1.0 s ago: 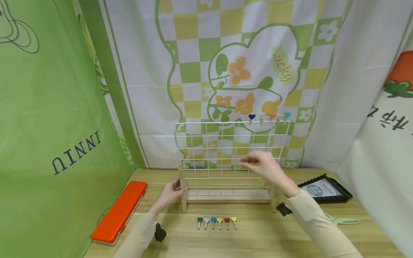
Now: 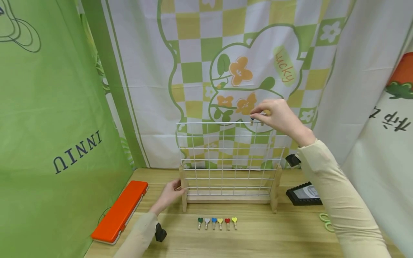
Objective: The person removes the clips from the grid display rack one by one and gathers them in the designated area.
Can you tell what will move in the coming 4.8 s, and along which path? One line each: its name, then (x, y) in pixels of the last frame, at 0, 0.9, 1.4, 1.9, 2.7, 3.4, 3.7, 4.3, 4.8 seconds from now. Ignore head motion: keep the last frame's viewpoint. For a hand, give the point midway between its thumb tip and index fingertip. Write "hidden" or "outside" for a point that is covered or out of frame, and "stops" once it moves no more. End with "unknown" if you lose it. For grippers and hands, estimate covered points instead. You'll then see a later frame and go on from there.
navy heart clip: (252, 119) (252, 120) (257, 120) (255, 150) (245, 211) (241, 223) stops
right hand: (254, 116) (254, 116) (259, 118) (257, 148) (246, 205) (241, 216) (241, 216) (254, 167) (270, 117)

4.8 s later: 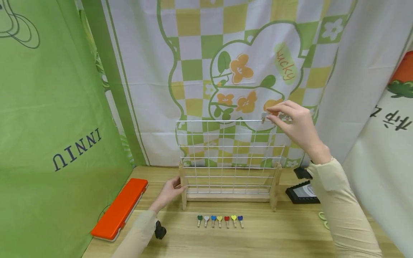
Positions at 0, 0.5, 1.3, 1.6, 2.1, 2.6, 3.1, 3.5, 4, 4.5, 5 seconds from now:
white heart clip: (264, 117) (263, 118) (263, 119) (264, 114) (264, 134) (253, 177) (250, 214) (248, 221) stops
right hand: (270, 115) (267, 115) (266, 116) (268, 112) (267, 135) (256, 176) (251, 208) (249, 215) (248, 214) (260, 175) (280, 116)

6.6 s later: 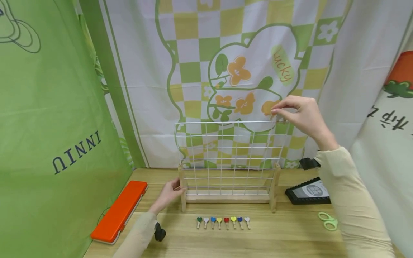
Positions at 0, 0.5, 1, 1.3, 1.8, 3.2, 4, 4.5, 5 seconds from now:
orange heart clip: (272, 115) (274, 137) (263, 179) (260, 201) (256, 218) stops
right hand: (275, 112) (279, 136) (265, 176) (260, 195) (256, 211) (257, 208) (284, 117) (280, 114) (280, 116)

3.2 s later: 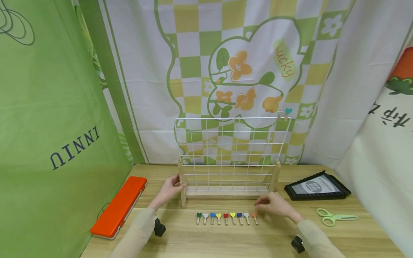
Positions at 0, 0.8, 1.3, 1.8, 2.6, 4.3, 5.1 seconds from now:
white heart clip: (281, 113) (281, 113) (280, 113) (280, 115) (283, 116) (261, 219) (263, 218)
right hand: (257, 204) (285, 114) (282, 111) (282, 112) (288, 114) (261, 212) (268, 189)

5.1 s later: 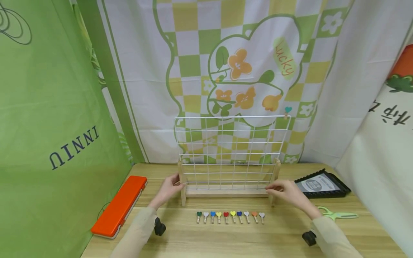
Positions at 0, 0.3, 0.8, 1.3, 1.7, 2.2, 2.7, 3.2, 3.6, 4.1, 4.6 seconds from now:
teal heart clip: (288, 110) (288, 110) (288, 110) (287, 112) (287, 113) (287, 113) (290, 114) (286, 144) (280, 181) (270, 217) hidden
right hand: (268, 188) (285, 148) (294, 112) (289, 108) (290, 110) (290, 111) (293, 112) (290, 144) (281, 177) (270, 209) unknown

